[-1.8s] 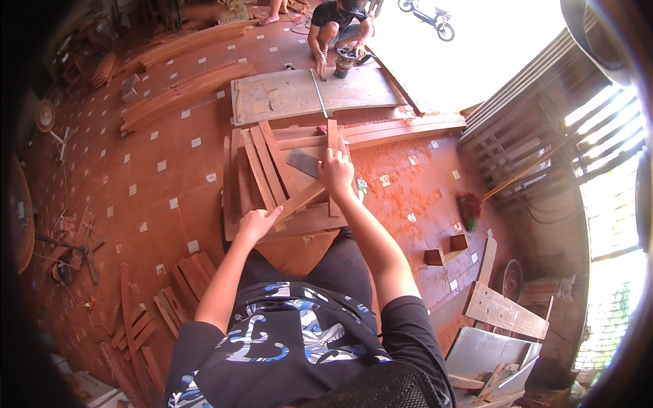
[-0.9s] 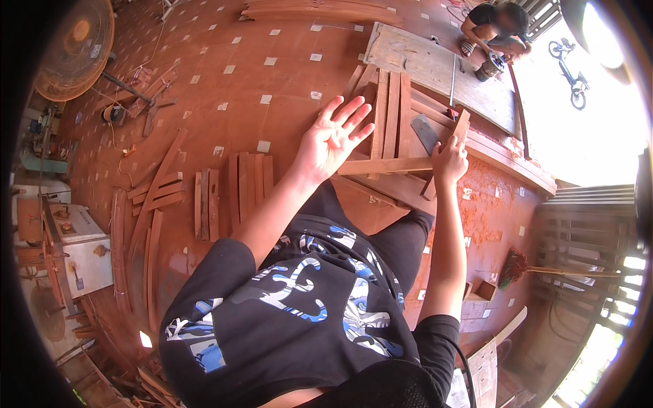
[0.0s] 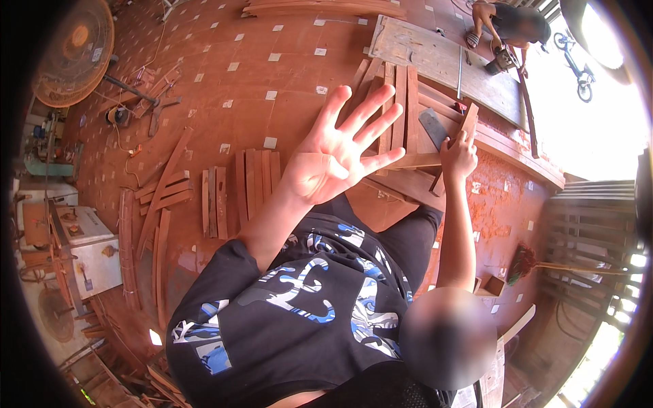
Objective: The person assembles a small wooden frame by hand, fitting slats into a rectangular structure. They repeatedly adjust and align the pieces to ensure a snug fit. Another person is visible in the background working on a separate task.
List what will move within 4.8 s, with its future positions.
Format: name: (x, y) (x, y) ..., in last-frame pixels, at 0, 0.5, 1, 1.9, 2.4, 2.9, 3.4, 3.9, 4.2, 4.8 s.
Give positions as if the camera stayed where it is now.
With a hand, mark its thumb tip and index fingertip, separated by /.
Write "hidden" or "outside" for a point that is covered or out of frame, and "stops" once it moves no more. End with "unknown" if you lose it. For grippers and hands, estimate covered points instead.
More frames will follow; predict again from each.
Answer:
flat wooden slat: (406, 161) (403, 161) (406, 161) (381, 134) (386, 129) (383, 130) (378, 130) (379, 136) (376, 143) (381, 136)
small piece of sandpaper: (449, 145) (450, 144) (452, 144) (381, 124) (405, 97) (395, 102) (375, 115) (388, 92) (373, 115) (392, 94)
left hand: (347, 180)/(347, 76) (368, 153)/(360, 143) (386, 159)/(368, 172) (362, 154)/(356, 178) (363, 153)/(359, 169) (365, 152)/(359, 167) (362, 153)/(357, 164) (358, 158)/(353, 173) stops
right hand: (449, 138)/(462, 138) (451, 138)/(462, 137) (450, 141)/(461, 140) (374, 119)/(392, 114) (400, 90)/(416, 90) (393, 96)/(407, 93) (377, 108)/(390, 105) (390, 88)/(402, 85) (377, 109)/(389, 106) (390, 91)/(402, 90)

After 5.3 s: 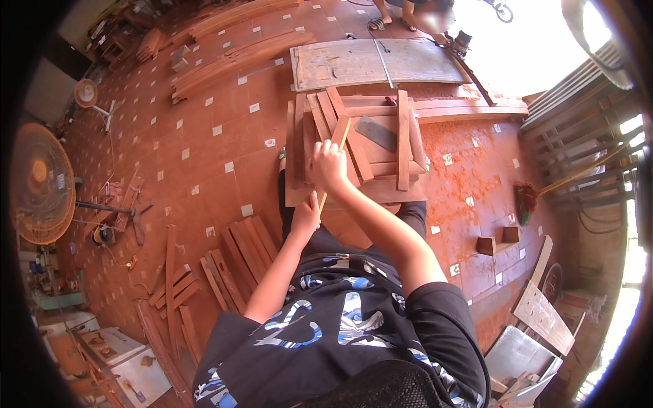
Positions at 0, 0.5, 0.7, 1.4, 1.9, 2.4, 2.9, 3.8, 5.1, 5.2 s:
flat wooden slat: (330, 168) (333, 160) (335, 161) (330, 174) (353, 175) (358, 177) (363, 171) (362, 178) stops
small piece of sandpaper: (312, 163) (339, 121) (334, 131) (318, 171) (339, 167) (365, 157) (325, 190) (330, 186) (335, 182) (312, 194)
right hand: (313, 159)/(323, 150) (338, 119)/(348, 113) (337, 122)/(349, 116) (318, 166)/(330, 157) (330, 165)/(346, 159) (358, 157)/(372, 145) (324, 197)/(329, 172) (330, 192)/(339, 166) (337, 184)/(349, 158) (318, 201)/(324, 173)

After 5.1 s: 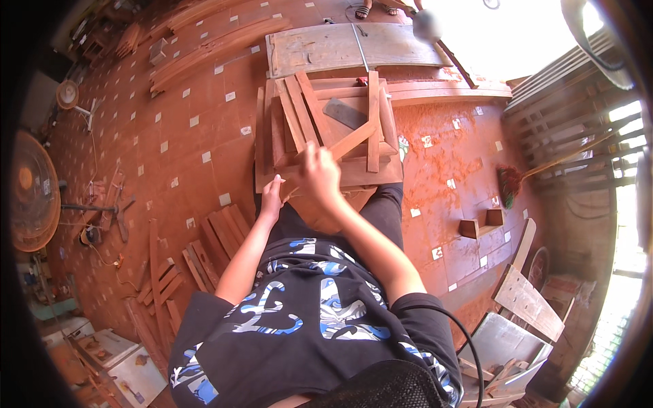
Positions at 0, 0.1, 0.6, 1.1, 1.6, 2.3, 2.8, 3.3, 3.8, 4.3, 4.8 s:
flat wooden slat: (332, 156) (327, 158) (321, 164) (320, 164) (323, 164) (317, 168) (320, 166) (327, 162) (323, 161) (321, 164) (319, 165)
small piece of sandpaper: (302, 166) (278, 179) (358, 126) (322, 152) (320, 153) (340, 144) (363, 140) (295, 184) (371, 120) (313, 170) (319, 157)
right hand: (304, 168)/(315, 141) (285, 186)/(290, 157) (350, 135)/(370, 113) (323, 155)/(331, 131) (321, 152)/(331, 129) (336, 145)/(352, 120) (354, 145)/(373, 121) (300, 185)/(293, 156) (367, 128)/(383, 102) (314, 173)/(315, 143) (319, 156)/(325, 128)

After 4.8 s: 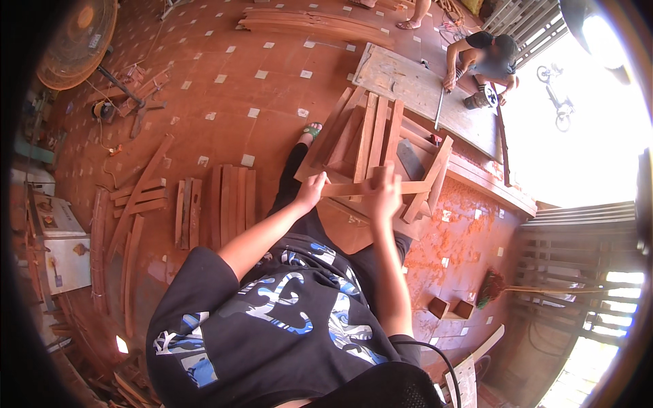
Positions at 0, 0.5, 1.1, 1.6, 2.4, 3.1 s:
flat wooden slat: (367, 189) (371, 189) (376, 190) (377, 189) (366, 197) (383, 200)
small piece of sandpaper: (373, 183) (425, 179) (336, 184) (444, 192) (407, 197) (448, 201)
left hand: (325, 172)/(329, 187) (324, 171)/(329, 187) (320, 169)/(326, 185) (327, 169)/(330, 184) (339, 190)/(340, 193) (343, 196)/(334, 198)
right hand: (373, 182)/(394, 163) (415, 182)/(437, 168) (333, 189)/(348, 164) (436, 188)/(456, 185) (400, 198)/(422, 183) (439, 197)/(464, 196)

